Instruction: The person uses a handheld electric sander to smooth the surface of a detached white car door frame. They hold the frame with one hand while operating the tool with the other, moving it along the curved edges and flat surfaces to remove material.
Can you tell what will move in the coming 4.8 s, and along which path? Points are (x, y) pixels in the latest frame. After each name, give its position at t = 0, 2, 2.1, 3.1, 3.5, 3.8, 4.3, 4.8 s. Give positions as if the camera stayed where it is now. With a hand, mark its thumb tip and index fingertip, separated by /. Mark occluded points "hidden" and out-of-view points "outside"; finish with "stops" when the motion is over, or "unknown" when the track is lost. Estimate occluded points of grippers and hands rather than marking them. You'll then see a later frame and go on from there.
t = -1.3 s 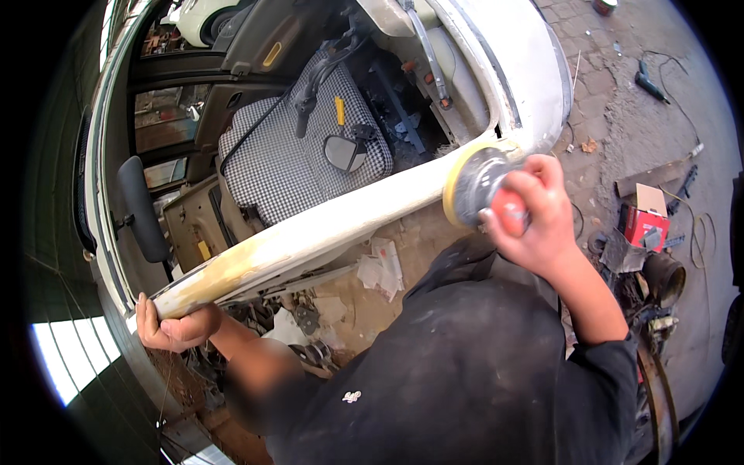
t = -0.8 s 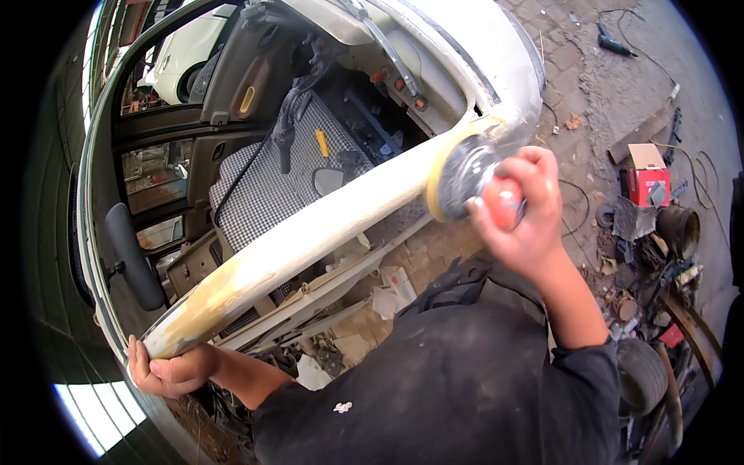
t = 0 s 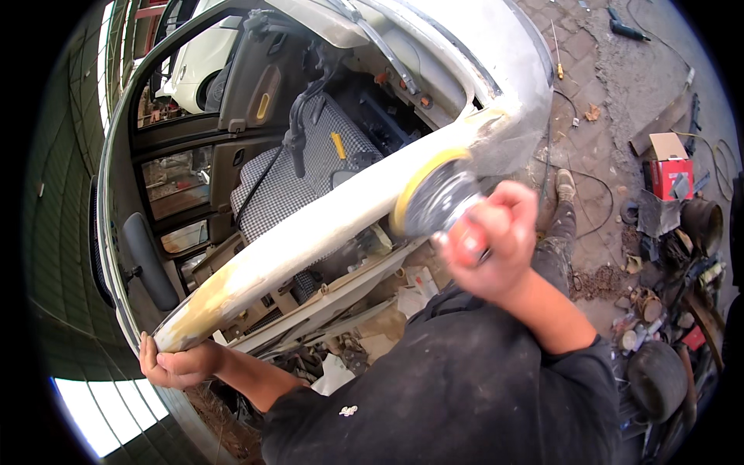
red orbital sander with yellow pad: (445, 210) (691, 160) (689, 153) (643, 98) (643, 95) (540, 96) (356, 181) (330, 202)
left hand: (157, 357)/(145, 338) (200, 336)/(172, 308) (204, 335)/(174, 306) (340, 235)/(272, 224) (488, 167)/(435, 127) (395, 220)/(340, 191) (131, 293)/(152, 319) (138, 303)/(156, 317)
right hand: (445, 235)/(468, 207) (690, 159)/(707, 151) (695, 153)/(709, 146) (647, 104)/(663, 73) (647, 115)/(664, 70) (560, 125)/(533, 36) (393, 180)/(320, 141) (361, 190)/(287, 172)

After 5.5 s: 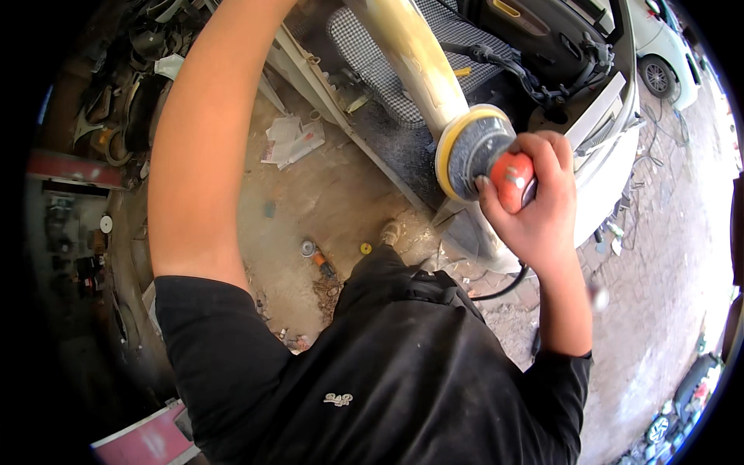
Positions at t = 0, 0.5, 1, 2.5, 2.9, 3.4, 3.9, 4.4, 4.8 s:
red orbital sander with yellow pad: (488, 164) (494, 163) (499, 168) (484, 164) (469, 169) (490, 189) (492, 196) (497, 165) (474, 139)
right hand: (491, 184)/(512, 147) (496, 181)/(518, 145) (501, 184)/(525, 151) (485, 188)/(509, 152) (467, 199)/(493, 161) (489, 206)/(513, 174) (489, 211)/(514, 182) (498, 185)/(524, 155) (480, 162)/(502, 137)

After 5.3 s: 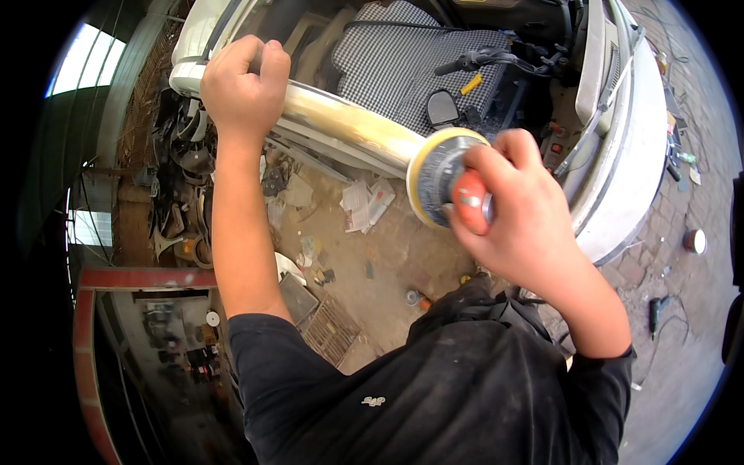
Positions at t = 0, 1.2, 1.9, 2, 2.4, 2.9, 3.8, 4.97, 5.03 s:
red orbital sander with yellow pad: (455, 185) (494, 202) (453, 165) (443, 173) (441, 178) (448, 194) (439, 200) (406, 176) (417, 182)
left hand: (274, 43)/(258, 69) (278, 45)/(261, 70) (274, 46)/(257, 69) (275, 50)/(260, 74) (279, 46)/(262, 68) (278, 41)/(263, 65) (293, 36)/(274, 65) (288, 42)/(267, 75) (288, 43)/(267, 73)
right hand: (472, 210)/(475, 173) (503, 214)/(512, 172) (476, 187)/(479, 145) (469, 194)/(471, 159) (455, 216)/(456, 182) (452, 238)/(448, 200) (436, 232)/(436, 206) (413, 205)/(412, 168) (425, 217)/(429, 180)

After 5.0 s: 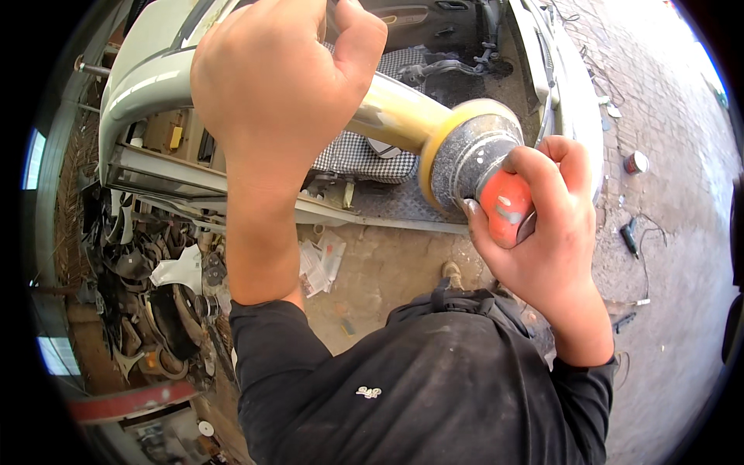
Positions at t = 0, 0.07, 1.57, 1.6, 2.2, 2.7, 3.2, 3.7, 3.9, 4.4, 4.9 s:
red orbital sander with yellow pad: (484, 176) (491, 180) (494, 206) (498, 210) (464, 196) (470, 201) (470, 210) (498, 224) (492, 218) stops
left hand: (350, 9)/(311, 51) (349, 9)/(309, 50) (351, 11)/(306, 49) (353, 11)/(307, 49) (355, 13)/(315, 45) (362, 15)/(310, 51) (372, 18)/(321, 46) (379, 17)/(305, 56) (374, 16)/(304, 50) (367, 13)/(303, 47) (364, 15)/(307, 49)
right hand: (487, 207)/(507, 159) (501, 216)/(519, 169) (488, 239)/(487, 210) (491, 243)/(491, 215) (463, 223)/(457, 214) (466, 224)/(465, 216) (455, 233)/(456, 224) (479, 240)/(492, 232) stops

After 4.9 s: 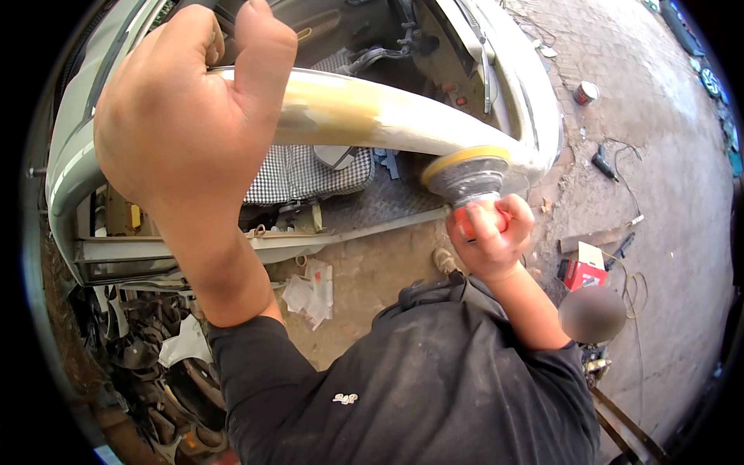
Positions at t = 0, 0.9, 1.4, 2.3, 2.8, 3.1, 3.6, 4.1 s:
red orbital sander with yellow pad: (471, 188) (498, 195) (494, 189) (465, 175) (454, 167) (506, 170) (510, 172) (498, 174)
left hand: (257, 14)/(209, 74) (254, 17)/(200, 83) (245, 20)/(197, 81) (240, 27)/(199, 83) (236, 25)/(198, 81) (228, 27)/(195, 83) (232, 26)/(196, 81) (210, 34)/(184, 86)
right hand: (460, 214)/(468, 206) (484, 216)/(499, 202) (482, 213)/(498, 199) (464, 206)/(474, 196) (452, 207)/(460, 191) (499, 195)/(523, 173) (502, 197)/(526, 174) (494, 205)/(513, 182)

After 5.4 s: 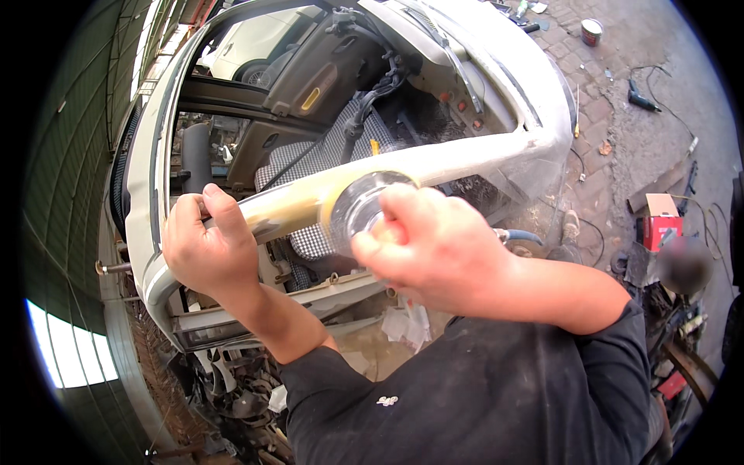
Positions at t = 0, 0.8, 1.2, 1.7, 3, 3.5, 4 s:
red orbital sander with yellow pad: (374, 217) (403, 209) (483, 176) (503, 176) (483, 172) (406, 215) (552, 162)
left hand: (212, 186)/(212, 218) (207, 192)/(208, 220) (206, 195)/(208, 222) (209, 196)/(209, 219) (204, 204)/(204, 222) (203, 202)/(205, 223) (209, 199)/(211, 213)
right hand: (390, 252)/(370, 237) (413, 242)/(400, 232) (483, 201)/(499, 179) (503, 195)/(522, 172) (488, 197)/(502, 163) (412, 256)/(401, 242) (547, 170)/(585, 143)

